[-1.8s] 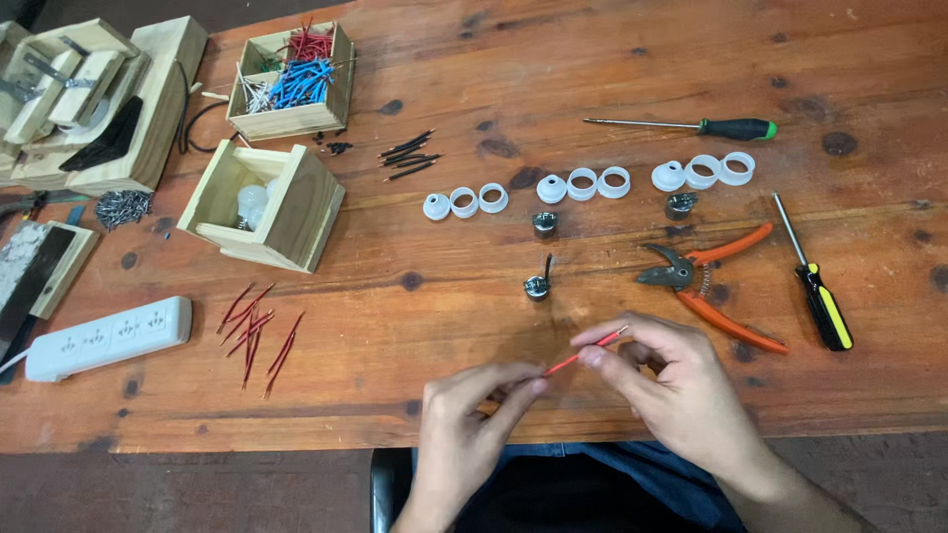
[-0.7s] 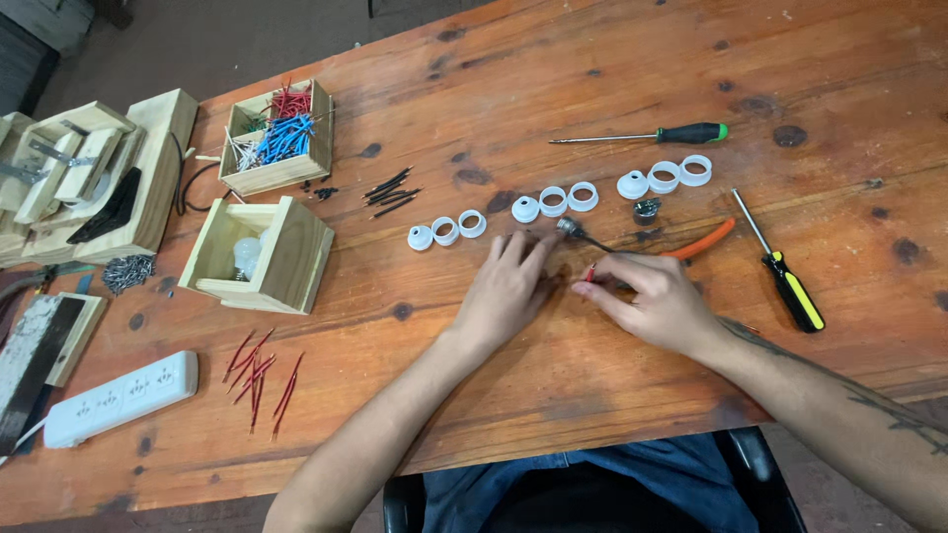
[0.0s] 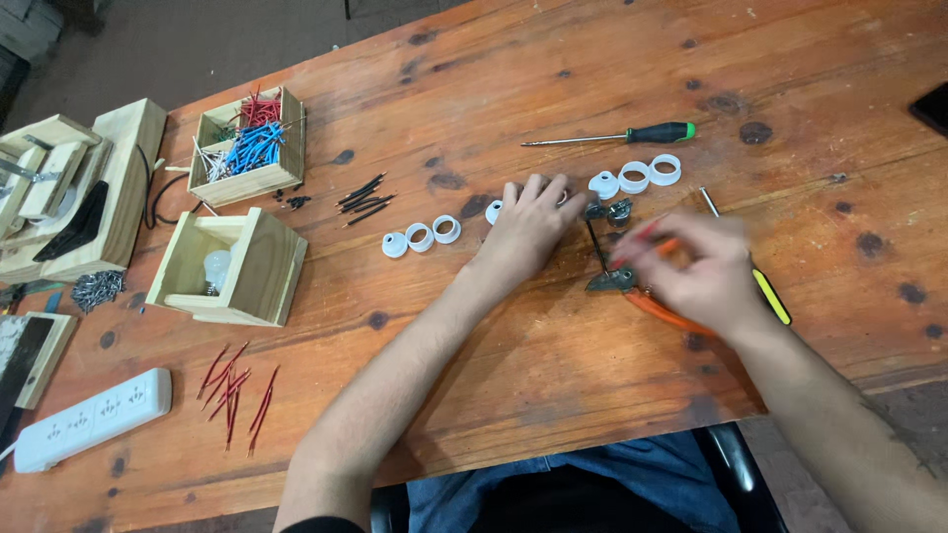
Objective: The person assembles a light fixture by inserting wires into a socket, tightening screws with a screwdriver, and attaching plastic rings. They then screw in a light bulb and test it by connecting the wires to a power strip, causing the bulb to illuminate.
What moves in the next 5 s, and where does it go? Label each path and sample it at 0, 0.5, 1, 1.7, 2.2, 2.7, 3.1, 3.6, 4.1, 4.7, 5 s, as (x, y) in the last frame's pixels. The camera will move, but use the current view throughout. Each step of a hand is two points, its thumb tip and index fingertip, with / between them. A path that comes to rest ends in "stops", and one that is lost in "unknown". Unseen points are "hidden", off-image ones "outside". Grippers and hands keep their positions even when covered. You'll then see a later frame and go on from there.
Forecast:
short red wire: (640, 240) (671, 227) (519, 287) (491, 296) (487, 301) (490, 345) (493, 379) (487, 335) (482, 288) (481, 292) (479, 296)
metal socket with black wire: (591, 212) (587, 226) (495, 313) (489, 322) stops
left hand: (568, 227)/(577, 206) (562, 220)/(575, 215) (492, 329)/(487, 318) (497, 337)/(482, 314) (497, 339)/(484, 312) (497, 339)/(482, 312) (495, 335)/(480, 312) stops
right hand: (611, 253)/(623, 253) (641, 221)/(651, 229) (512, 289)/(517, 292) (488, 303)/(491, 301) (486, 307)/(492, 305) (485, 314)/(473, 302) (517, 350)/(495, 348) (518, 334)/(494, 325) (482, 297)/(483, 288) stops

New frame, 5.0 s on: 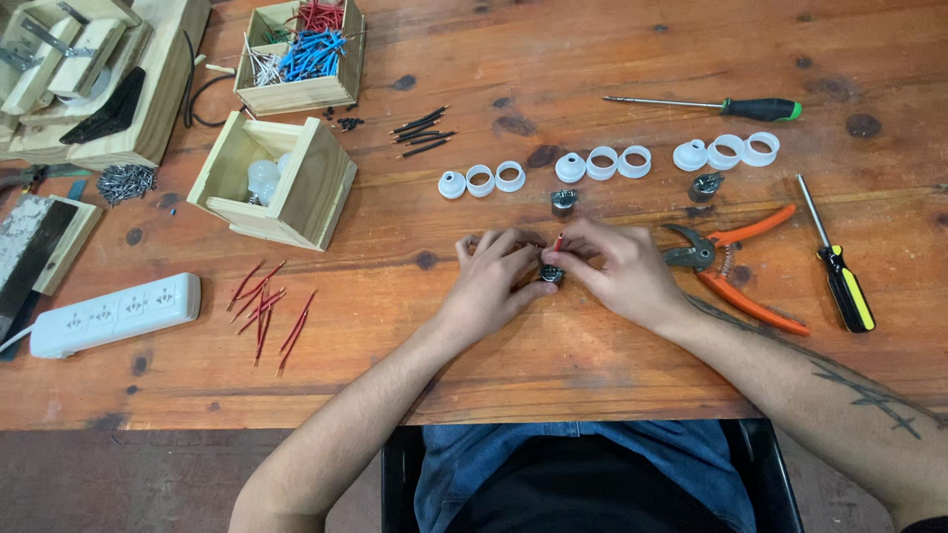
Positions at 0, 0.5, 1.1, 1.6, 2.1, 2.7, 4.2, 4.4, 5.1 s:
short red wire: (557, 247) (551, 254) (553, 255) (550, 252) (552, 256) (551, 257) (542, 257) stops
yellow and black screwdriver: (834, 259) (834, 259) (834, 259) (834, 259) (834, 259) (834, 259) (846, 266) (870, 270) (649, 315)
left hand: (552, 290)/(538, 267) (550, 291)/(536, 269) (550, 292)/(537, 269) (546, 281)/(535, 259) (542, 284)/(536, 264) (542, 283)/(538, 264) (545, 272)/(539, 274) (541, 279)/(538, 273) (545, 285)/(545, 275)
right hand: (553, 257)/(556, 244) (551, 261)/(549, 256) (548, 264)/(553, 259) (549, 263)/(552, 260) (556, 264)/(552, 261) (557, 264)/(548, 255) (837, 282)/(878, 283) (869, 287)/(881, 285) (646, 330)/(652, 300)

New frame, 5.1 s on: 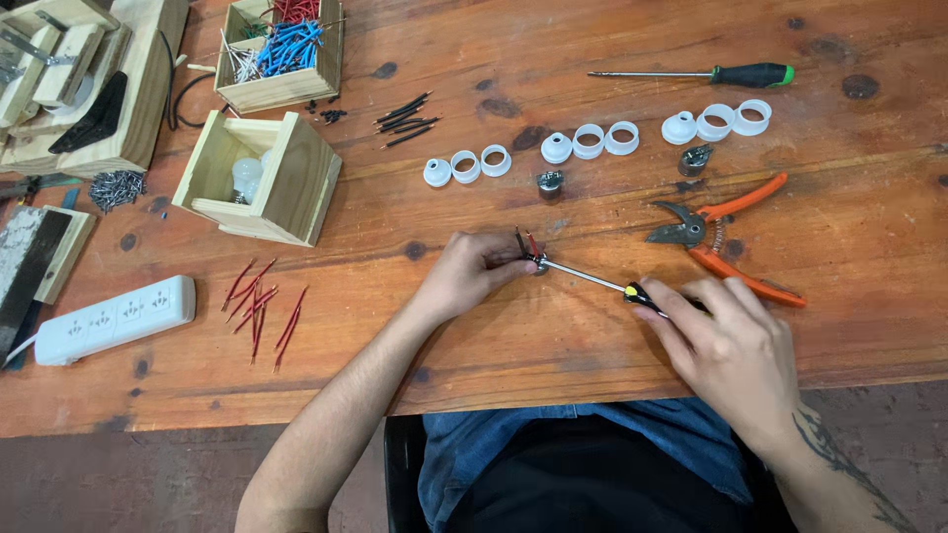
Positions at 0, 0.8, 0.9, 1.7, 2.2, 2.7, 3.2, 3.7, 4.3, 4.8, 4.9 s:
yellow and black screwdriver: (640, 295) (636, 286) (633, 285) (637, 290) (636, 278) (631, 278) (621, 274) (630, 269) (624, 267) (620, 264) (622, 274)
right hand: (640, 310)/(645, 279) (641, 299)/(617, 272) (631, 305)/(604, 270) (626, 303)/(602, 268) (647, 296)/(621, 277) (621, 276)/(604, 275) (635, 299)/(591, 275) (614, 283)/(584, 267) (673, 281)/(603, 265) (627, 297)/(590, 260) (613, 290)/(591, 278)

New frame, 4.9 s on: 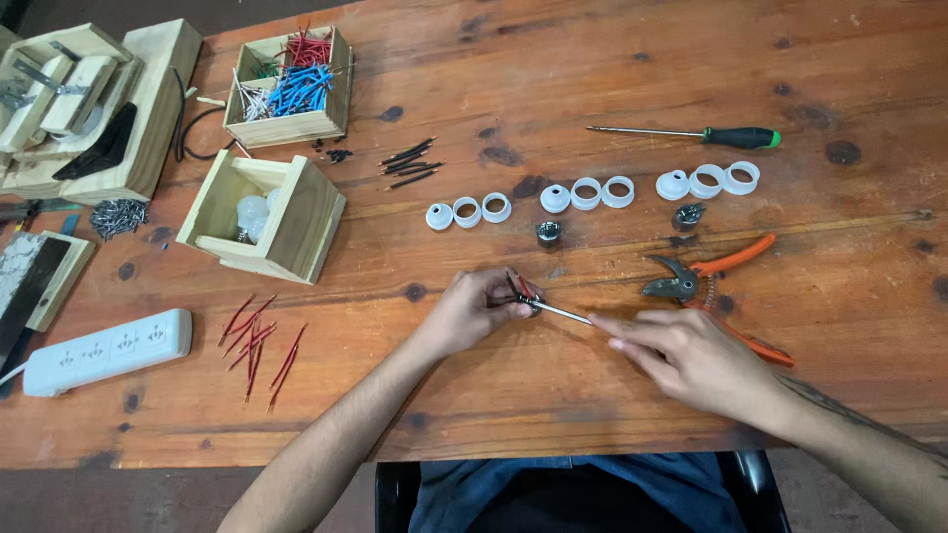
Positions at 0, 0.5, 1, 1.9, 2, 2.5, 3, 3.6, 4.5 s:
short red wire: (527, 287) (532, 283) (523, 319) (532, 303) (531, 302) (531, 305) (528, 302) (527, 292) (522, 299)
yellow and black screwdriver: (624, 332) (630, 342) (634, 335) (624, 333) (623, 333) (638, 349) (630, 334) (630, 332) (628, 323)
right hand: (613, 340)/(591, 326) (624, 338)/(597, 330) (624, 349)/(615, 323) (632, 353)/(594, 319) (624, 354)/(591, 317) (624, 338)/(593, 334) (679, 348)/(608, 324) (632, 348)/(618, 319) (650, 340)/(594, 309)

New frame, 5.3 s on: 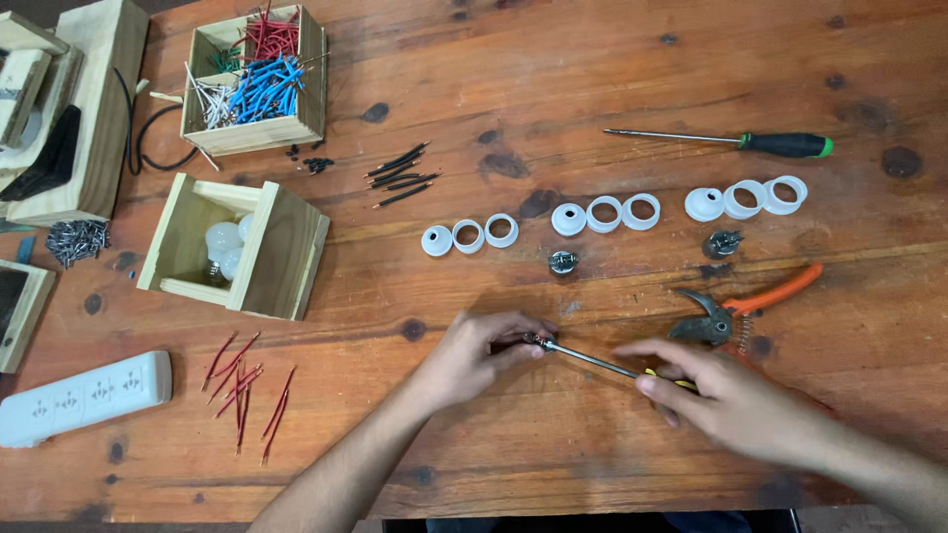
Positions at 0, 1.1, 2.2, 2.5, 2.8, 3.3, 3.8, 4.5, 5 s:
short red wire: (533, 339) hidden (542, 321) (539, 320) (529, 314) (533, 315) (541, 320) (534, 316) (536, 338)
yellow and black screwdriver: (653, 381) (648, 384) (644, 405) (633, 411) (627, 406) (637, 410) (650, 406) (642, 406) (660, 429)
right hand: (639, 382)/(609, 358) (639, 390)/(610, 357) (687, 409)/(611, 372) (676, 412)/(602, 377) (667, 404)/(594, 370) (622, 412)/(596, 365) (626, 405)/(625, 338) (625, 390)/(592, 359) (652, 396)/(615, 399)

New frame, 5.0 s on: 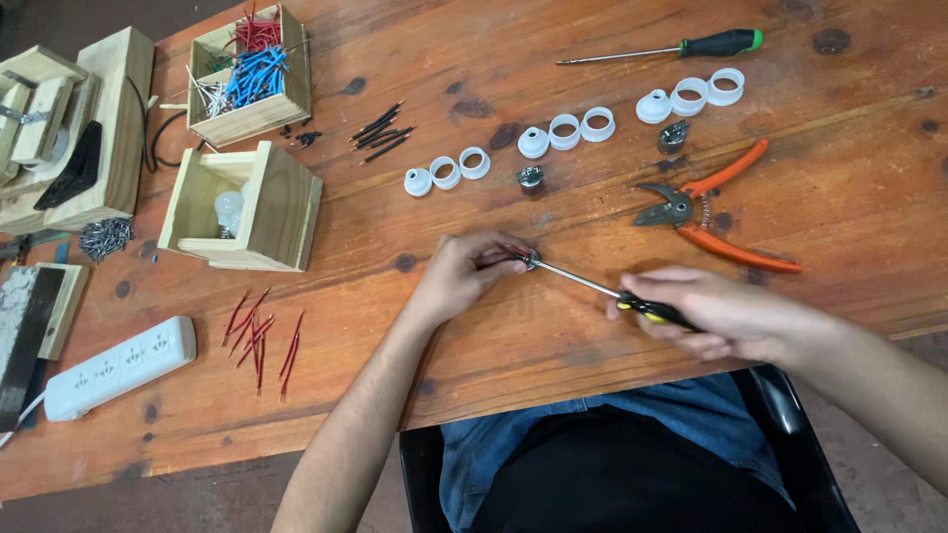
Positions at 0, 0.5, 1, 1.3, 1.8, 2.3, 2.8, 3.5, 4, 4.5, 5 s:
short red wire: (515, 250) (517, 245) (521, 236) (519, 239) (643, 175) (605, 229) (556, 316) (557, 314) (559, 315) (536, 301) (521, 305)
metal socket with black wire: (529, 261) (525, 260) (528, 264) (521, 264) (607, 224) (653, 262) (618, 340) (608, 341) (601, 336) (584, 314) (559, 326)
yellow and black screwdriver: (633, 302) (611, 248) (621, 251) stops
white plastic socket cap: (418, 182) (418, 182) (418, 182) (418, 182) (418, 182) (397, 189) (501, 285) (524, 302) (526, 304) (510, 296) (508, 297)
left hand: (530, 267)/(535, 249) (529, 272)/(522, 249) (527, 270)/(518, 251) (528, 267)/(516, 245) (471, 228)/(462, 213) (404, 198)/(395, 173) (485, 299)/(493, 268) (510, 315)/(513, 284) (517, 320)/(515, 285) (497, 310)/(497, 277) (491, 311)/(499, 281)
right hand: (625, 281)/(597, 301) (585, 256)/(592, 225) (521, 252)/(517, 248) (516, 253)/(516, 232) (607, 212)/(603, 190) (619, 253)/(611, 231) (570, 328)/(562, 320) (579, 329)/(559, 317) (567, 329)/(555, 317) (533, 339)/(541, 308) (542, 346)/(536, 307)

